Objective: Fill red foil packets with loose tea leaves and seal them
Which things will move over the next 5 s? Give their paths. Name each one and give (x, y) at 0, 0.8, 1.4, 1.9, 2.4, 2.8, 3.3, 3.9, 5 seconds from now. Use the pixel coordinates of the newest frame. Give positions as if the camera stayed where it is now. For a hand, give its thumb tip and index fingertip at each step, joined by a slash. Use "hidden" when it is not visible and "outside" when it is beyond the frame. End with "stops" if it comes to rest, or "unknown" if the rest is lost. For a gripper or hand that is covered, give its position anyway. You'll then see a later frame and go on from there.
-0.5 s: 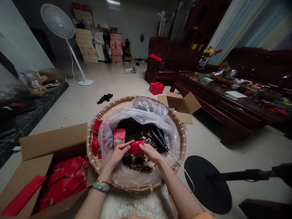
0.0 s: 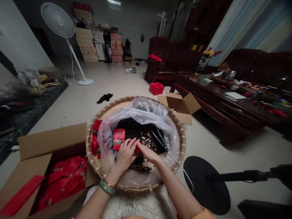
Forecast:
red foil packet: (136, 148) (121, 139) (122, 139) (126, 138) (133, 141) (138, 139) (137, 138) (134, 139) (135, 144)
handful of dark tea leaves: hidden hidden (134, 140) (140, 136) (148, 132) (146, 129) (142, 132) hidden hidden
left hand: (134, 153)/(139, 140) (126, 141)/(120, 133) (125, 140)/(121, 133) (130, 140)/(126, 132) (135, 144)/(132, 135) (139, 144)/(136, 133) (139, 143)/(135, 132) (137, 141)/(133, 132) (137, 147)/(136, 141)
right hand: (137, 142)/(130, 144) (136, 148)/(138, 131) (131, 143)/(130, 136) unknown

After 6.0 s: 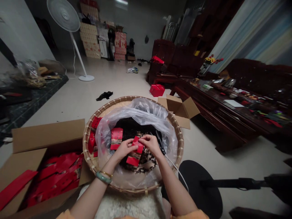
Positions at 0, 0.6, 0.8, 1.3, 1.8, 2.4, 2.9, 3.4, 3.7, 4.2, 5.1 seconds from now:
red foil packet: (136, 152) (152, 146) (141, 149) (135, 148) (134, 152) (133, 152) (135, 157) (134, 154) (133, 154) stops
black handheld heat sealer: (161, 146) (161, 146) (161, 146) (161, 146) (155, 139) (151, 141) (141, 144) (142, 141) stops
left hand: (138, 148)/(139, 146) (134, 153)/(136, 145) (131, 145)/(131, 135) (136, 140)/(138, 139) (140, 146)/(138, 144) (140, 147)/(138, 145) (142, 150)/(140, 147) (137, 136)/(138, 139) (137, 136)/(137, 139) (136, 136)/(136, 139) (138, 142)/(138, 140)
right hand: (139, 139)/(140, 141) (151, 134)/(152, 137) (146, 138)/(148, 140) (140, 140)/(141, 140) (150, 138)/(153, 134) (149, 145)/(149, 136) (142, 148)/(139, 142) (141, 143)/(138, 139) stops

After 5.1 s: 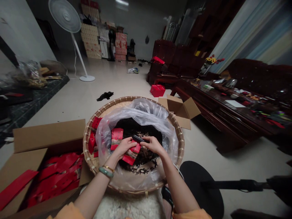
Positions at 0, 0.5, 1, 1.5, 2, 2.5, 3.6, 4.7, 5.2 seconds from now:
red foil packet: (131, 153) (134, 151) (132, 155) (132, 151) (134, 156) (98, 136) hidden hidden hidden
red foil packet: hidden hidden (117, 138) (117, 138) (117, 138) hidden (129, 137) (132, 137) (133, 144)
black handheld heat sealer: (141, 141) (149, 137) (142, 142) (150, 141) (151, 148) stops
right hand: (140, 144)/(139, 140) (149, 139)/(146, 138) (142, 145)/(140, 141) (150, 142)/(153, 137) (139, 141)/(140, 147) (125, 136)/(120, 133) (134, 135)/(135, 124) (138, 137)/(138, 138) (138, 139)/(132, 141)

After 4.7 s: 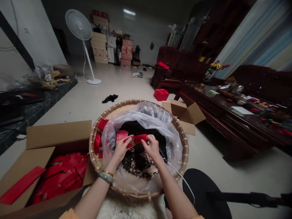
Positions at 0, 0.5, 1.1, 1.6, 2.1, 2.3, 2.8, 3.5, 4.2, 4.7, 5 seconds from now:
red foil packet: (136, 140) (138, 146) (137, 148) (129, 140) (127, 139) (128, 139) (130, 139) (137, 142) (138, 142) (137, 141) (139, 142)
handful of dark tea leaves: hidden hidden hidden hidden hidden hidden (144, 140) (152, 135) (143, 138) hidden hidden
left hand: (132, 138)/(133, 135) (132, 139)/(136, 138) (135, 155)/(139, 141) (131, 144)/(127, 135) (130, 143)/(125, 134) (131, 143)/(126, 134) (134, 143)/(128, 134) (139, 147)/(135, 137) (141, 146)/(137, 136) stops
right hand: (142, 140)/(142, 141) (143, 141)/(137, 144) (139, 142)/(133, 147) (144, 150)/(143, 145) (130, 144)/(132, 132) (133, 145)/(134, 137) (146, 133)/(142, 135) (155, 129)/(153, 129) (151, 129)/(140, 130) (156, 131)/(148, 132) (144, 137)/(144, 131)

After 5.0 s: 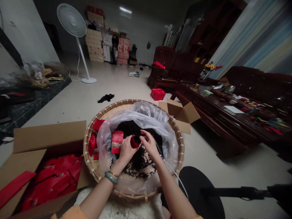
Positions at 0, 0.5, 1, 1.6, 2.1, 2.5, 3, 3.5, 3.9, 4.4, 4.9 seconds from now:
red foil packet: (135, 142) (135, 144) (137, 145) (140, 150) (136, 154) (134, 149) (134, 151) (134, 156) stops
black handheld heat sealer: (159, 151) (159, 151) (159, 151) (155, 147) (152, 145) (151, 144) (148, 144) (144, 143) stops
left hand: (138, 145)/(134, 136) (136, 145)/(132, 133) (139, 152)/(139, 145) (138, 163)/(140, 154) (138, 153)/(139, 145) (139, 148)/(137, 147) (140, 151)/(139, 149) (140, 152)/(140, 149) (137, 137)/(140, 140) stops
right hand: (141, 137)/(140, 131) (138, 143)/(138, 138) (143, 142)/(143, 134) (146, 135)/(147, 140) (139, 138)/(141, 144) (151, 147)/(154, 138) (147, 149)/(147, 140) (144, 147)/(143, 142) (143, 146)/(141, 142) stops

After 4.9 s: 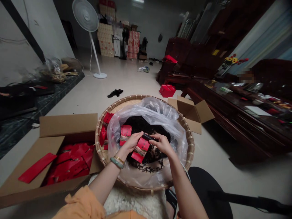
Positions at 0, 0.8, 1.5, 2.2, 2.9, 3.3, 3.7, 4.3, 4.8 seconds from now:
red foil packet: (140, 150) (140, 146) (139, 150) (138, 148) (141, 152) (155, 141) (68, 158) hidden hidden
red foil packet: hidden hidden hidden (127, 133) (127, 133) (127, 133) (127, 133) (127, 132) (133, 137)
black handheld heat sealer: (150, 138) (159, 134) (152, 140) (160, 135) (168, 149) stops
left hand: (145, 132)/(147, 135) (147, 144)/(147, 142) (147, 135)/(148, 137) (146, 137)/(145, 135) (146, 136)/(144, 140) (133, 135)/(132, 131) (126, 137)/(124, 133) (125, 137)/(123, 133) (128, 137)/(129, 136)
right hand: (149, 141)/(148, 137) (157, 136)/(154, 137) (149, 142)/(147, 138) (156, 137)/(157, 133) (147, 138)/(147, 141) (163, 132)/(160, 135) (148, 125)/(144, 124) (144, 140)/(142, 138) (144, 138)/(145, 129)

